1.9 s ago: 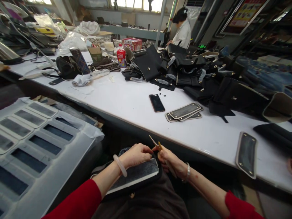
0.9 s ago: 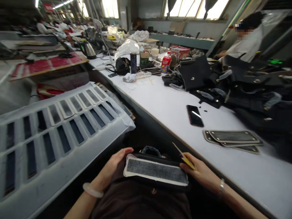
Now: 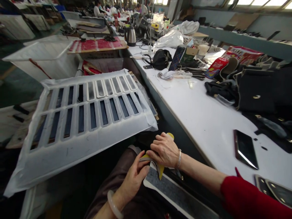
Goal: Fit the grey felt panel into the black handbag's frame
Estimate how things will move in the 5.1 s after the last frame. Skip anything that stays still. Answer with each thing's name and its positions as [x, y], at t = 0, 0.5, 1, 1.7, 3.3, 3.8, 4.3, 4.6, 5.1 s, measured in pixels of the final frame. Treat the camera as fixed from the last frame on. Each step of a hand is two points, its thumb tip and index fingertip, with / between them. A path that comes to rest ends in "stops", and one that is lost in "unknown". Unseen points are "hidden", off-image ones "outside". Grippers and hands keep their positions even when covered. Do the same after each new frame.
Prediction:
black handbag with grey felt base: [176, 195] [175, 191] [179, 197] [181, 201] hidden [180, 197] [181, 198] [184, 198] [188, 200]
yellow scraper tool: [159, 162] [157, 160] [160, 167] [168, 155] [143, 208] [143, 200] [143, 198] [146, 198] [150, 198]
left hand: [149, 166]/[145, 152] [149, 166]/[148, 155] [149, 169]/[151, 157] [150, 164]/[155, 159] unknown
right hand: [147, 152]/[157, 153] [143, 154]/[152, 154] [147, 157]/[155, 159] [166, 151]/[166, 162] [141, 198]/[130, 199] [146, 186]/[134, 185] [148, 186]/[134, 186] [149, 186]/[134, 190] [152, 185]/[136, 192]

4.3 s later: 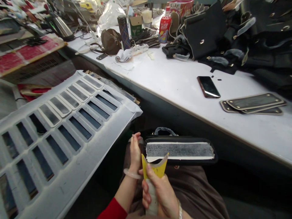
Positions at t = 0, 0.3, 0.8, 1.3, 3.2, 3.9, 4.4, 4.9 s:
black handbag with grey felt base: [180, 151] [180, 151] [184, 150] [189, 149] [185, 154] [172, 150] hidden hidden
yellow scraper tool: [153, 173] [155, 172] [157, 170] [160, 167] [262, 129] [258, 128] stops
studded black base panel with grey backing: [256, 102] [256, 102] [256, 102] [256, 102] [256, 102] [256, 102] [256, 102] [288, 96]
left hand: [135, 137]/[142, 134] [145, 131]/[159, 136] [147, 131]/[159, 137] [152, 129]/[159, 136] [145, 154]/[144, 142] unknown
right hand: [149, 162]/[141, 171] [150, 162]/[142, 174] [152, 159]/[145, 174] [153, 158]/[147, 177] [240, 135]/[236, 127] [214, 139]/[200, 135] [229, 131]/[217, 128] [230, 105]/[235, 105]

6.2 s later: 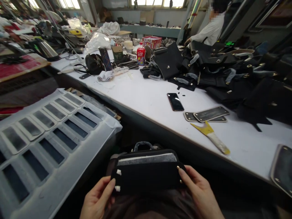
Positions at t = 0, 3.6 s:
studded black base panel with grey backing: [147, 177] [144, 166]
right hand: [179, 171]/[176, 168] [174, 152]/[178, 161]

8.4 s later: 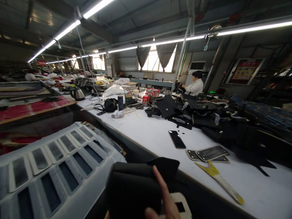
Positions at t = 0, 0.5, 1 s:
black handbag with grey felt base: hidden [105, 212] outside

